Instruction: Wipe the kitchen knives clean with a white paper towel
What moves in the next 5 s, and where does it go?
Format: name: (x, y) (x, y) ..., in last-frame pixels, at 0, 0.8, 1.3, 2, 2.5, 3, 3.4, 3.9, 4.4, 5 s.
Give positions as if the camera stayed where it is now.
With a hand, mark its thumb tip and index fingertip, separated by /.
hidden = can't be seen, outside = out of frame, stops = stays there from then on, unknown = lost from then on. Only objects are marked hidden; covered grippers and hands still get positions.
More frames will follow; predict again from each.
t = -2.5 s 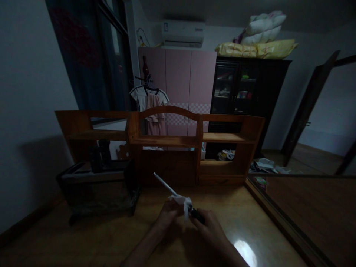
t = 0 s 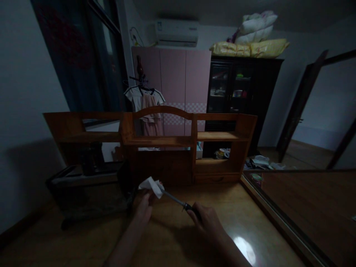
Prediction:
white paper towel: (152, 186) (145, 186) (175, 200) (176, 200) (174, 199) (177, 201) (170, 196) (173, 197) (177, 198) (169, 194)
left hand: (155, 189)/(154, 184) (149, 187)/(148, 181) (176, 201)/(177, 200) (180, 203)/(181, 199) (176, 200)/(177, 195) (178, 201)/(179, 195) (172, 199)/(173, 194) unknown
right hand: (191, 213)/(192, 215) (192, 214)/(193, 215) (192, 214)/(194, 215) (192, 213)/(193, 215) (192, 213)/(194, 215) (190, 214)/(192, 216) (195, 213)/(195, 216) (195, 213)/(192, 207) (194, 211)/(193, 211) (191, 213)/(192, 213)

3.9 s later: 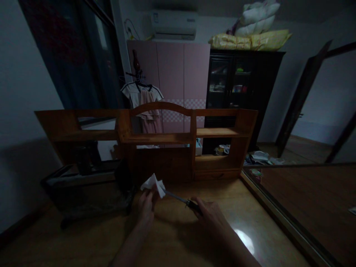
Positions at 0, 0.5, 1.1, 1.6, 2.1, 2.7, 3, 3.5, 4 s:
black-handled kitchen knife: (175, 197) (173, 193) (173, 194) (176, 197) (176, 188) (174, 196) stops
white paper towel: (173, 194) (176, 196) (169, 192) (153, 183) (162, 189) (173, 196) (169, 191) (161, 188) (149, 184)
right hand: (195, 210)/(192, 204) (194, 208)/(193, 208) (192, 210)/(192, 210) (192, 211)/(193, 210) (192, 209)/(191, 209) (190, 211)/(192, 212) (191, 210)/(189, 211) (192, 207)/(192, 205) (194, 206)/(195, 207)

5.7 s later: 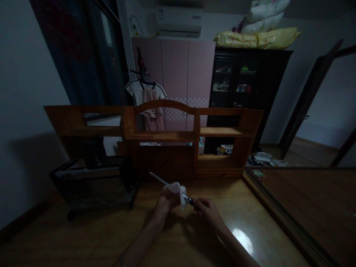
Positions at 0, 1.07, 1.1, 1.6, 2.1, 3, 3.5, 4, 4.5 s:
white paper towel: (177, 192) (159, 183) (159, 184) (153, 181) (172, 189) (175, 191) stops
left hand: (180, 195)/(181, 191) (161, 189)/(160, 185) (160, 189)/(159, 185) (154, 188)/(154, 183) (172, 192)/(172, 189) (179, 195)/(180, 192) (178, 195)/(178, 190) stops
right hand: (195, 199)/(195, 210) (195, 204)/(194, 204) (195, 204)/(195, 204) (195, 206)/(196, 207) (197, 203)/(196, 202) (193, 206)/(192, 204) (194, 206)/(192, 202) (197, 210)/(196, 210) (197, 209)/(197, 211)

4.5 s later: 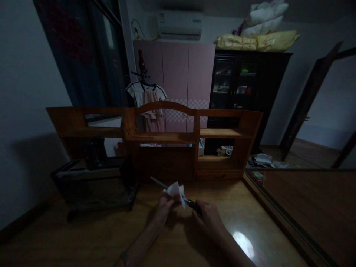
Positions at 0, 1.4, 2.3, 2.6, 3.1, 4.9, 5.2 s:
white paper towel: (176, 192) (176, 192) (156, 180) (167, 186) (178, 195) hidden (180, 196)
left hand: (179, 195)/(180, 190) (181, 196)/(182, 189) (160, 183)/(160, 177) (171, 190)/(170, 184) (182, 198)/(181, 192) unknown

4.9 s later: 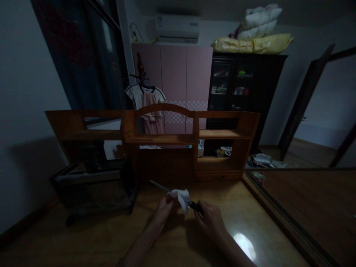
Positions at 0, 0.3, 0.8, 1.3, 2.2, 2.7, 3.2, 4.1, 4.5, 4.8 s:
white paper towel: hidden (180, 197) (172, 190) (164, 185) (169, 190) (160, 185) (181, 197) stops

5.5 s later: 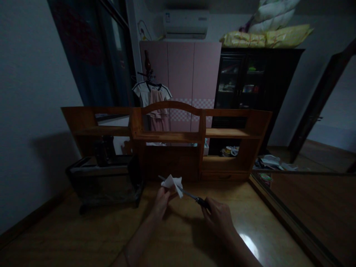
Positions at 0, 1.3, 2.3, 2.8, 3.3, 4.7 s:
white paper towel: (174, 184) (172, 183) (181, 191) (177, 187) (163, 180) (183, 192)
left hand: (174, 187)/(174, 183) (174, 186)/(173, 183) (181, 192)/(182, 188) (177, 189)/(177, 184) (165, 184)/(162, 181) (184, 194)/(185, 190)

